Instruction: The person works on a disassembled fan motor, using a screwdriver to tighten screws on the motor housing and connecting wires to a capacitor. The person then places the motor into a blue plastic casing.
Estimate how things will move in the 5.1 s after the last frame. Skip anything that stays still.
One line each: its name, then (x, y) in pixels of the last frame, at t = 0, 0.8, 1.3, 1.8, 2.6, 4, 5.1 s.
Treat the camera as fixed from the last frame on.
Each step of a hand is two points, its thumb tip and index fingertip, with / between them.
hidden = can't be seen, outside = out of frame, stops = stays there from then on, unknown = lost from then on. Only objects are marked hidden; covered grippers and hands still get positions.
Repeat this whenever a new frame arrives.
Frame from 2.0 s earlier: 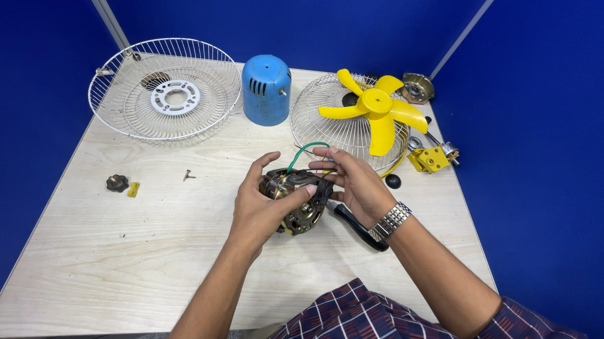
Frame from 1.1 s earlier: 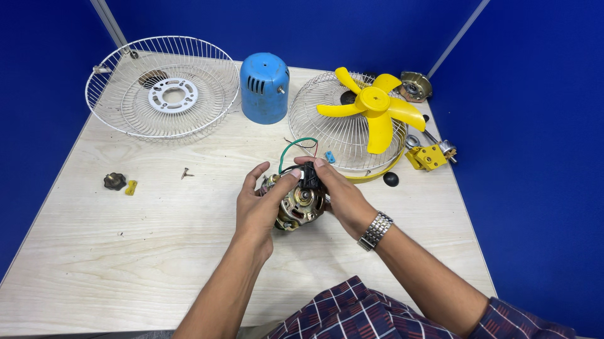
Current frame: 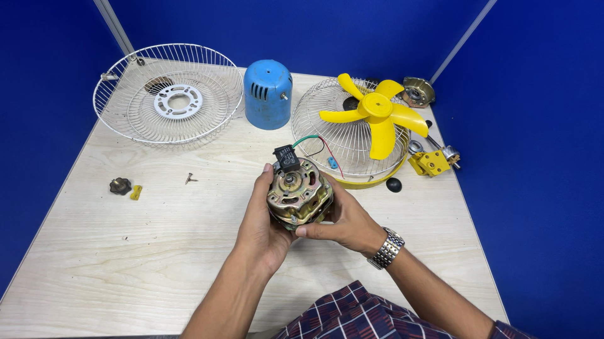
metal fan motor with capacitor and wires: (298, 194) (304, 190) (309, 193) (303, 206) (301, 219) (302, 196) (284, 198)
left hand: (265, 168)/(296, 171) (266, 185)/(311, 194) (275, 183)/(294, 200) (291, 203)/(287, 216) (288, 205)/(285, 225) (299, 201)/(286, 208) (280, 191)/(274, 210)
right hand: (302, 234)/(310, 170) (301, 216)/(318, 177) (308, 214)/(320, 178) (307, 222)/(306, 184) (321, 224)/(289, 197) (310, 204)/(300, 204) (297, 206)/(290, 201)

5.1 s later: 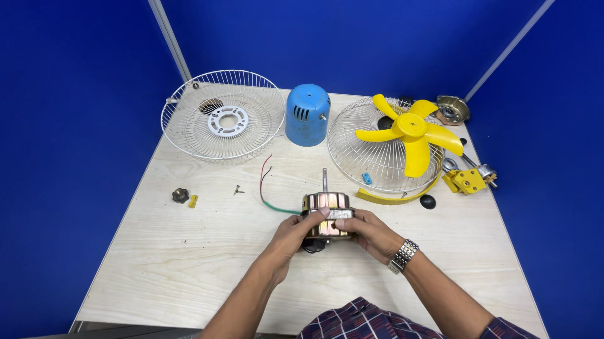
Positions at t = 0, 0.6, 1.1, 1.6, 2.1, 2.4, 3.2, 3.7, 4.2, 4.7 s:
metal fan motor with capacitor and wires: (327, 216) (307, 222) (313, 204) (307, 207) (290, 207) (277, 196) (280, 187) (292, 183) hidden hidden
blue plastic motor casing: (308, 115) (308, 115) (308, 115) (308, 115) (310, 119) (309, 120) (342, 192) (341, 196) (319, 182) (327, 182)
left hand: (325, 211)/(317, 227) (292, 188)/(306, 203) (285, 184)/(308, 197) (292, 186)/(306, 202) (264, 189)/(289, 200) (252, 181)/(275, 190) (278, 169)/(282, 179) (304, 172)/(290, 180) (256, 174)/(306, 169) (270, 159)/(306, 161)
right hand: (339, 224)/(331, 218) (315, 201)/(311, 216) (306, 222)/(327, 184) (301, 218)/(321, 191) (304, 126)/(324, 89) (297, 126)/(316, 84) (364, 177)/(365, 183) (370, 185)/(363, 184) (323, 212)/(361, 142) (349, 210)/(370, 151)

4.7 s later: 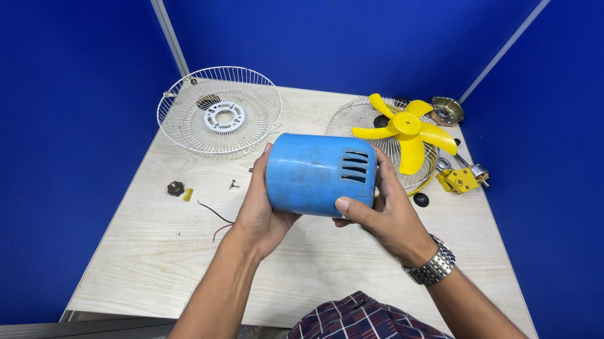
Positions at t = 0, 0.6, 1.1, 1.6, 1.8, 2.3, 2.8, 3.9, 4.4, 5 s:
metal fan motor with capacitor and wires: hidden (252, 158) (256, 174) (271, 164) (269, 176) (276, 201) hidden hidden hidden hidden
blue plastic motor casing: (321, 176) (320, 169) (322, 176) (328, 174) (328, 184) (330, 199) (312, 205) (310, 204) (289, 186) (292, 178)
left hand: (263, 150)/(300, 153) (279, 169)/(283, 167) (287, 177)/(291, 185) (284, 166)/(292, 182) (286, 180)/(292, 191) (282, 191)/(308, 201) (262, 189)/(301, 207) (277, 206)/(302, 194) (216, 205)/(282, 164) (208, 187)/(287, 151)
right hand: (341, 202)/(365, 145) (340, 217)/(371, 137) (345, 207)/(368, 142) (351, 189)/(359, 158) (347, 202)/(368, 156) (345, 196)/(371, 177) (349, 204)/(344, 189) (331, 212)/(342, 166) (284, 222)/(334, 134) (291, 205)/(338, 128)

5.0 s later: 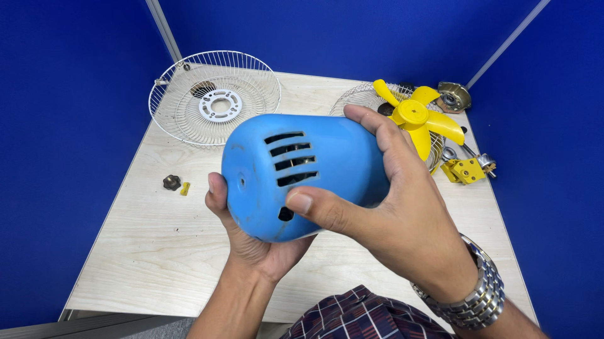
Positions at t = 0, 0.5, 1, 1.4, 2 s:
blue plastic motor casing: (304, 174) (296, 174) (305, 172) (307, 170) (328, 205)
left hand: (207, 181)/(291, 140) (208, 170)/(296, 144) (215, 160)/(304, 145) (218, 156)/(307, 144) (327, 207)/(296, 164)
right hand: (301, 204)/(350, 116) (361, 185)/(352, 132) (385, 179)/(354, 154) (384, 172)/(354, 160) (365, 198)/(339, 165)

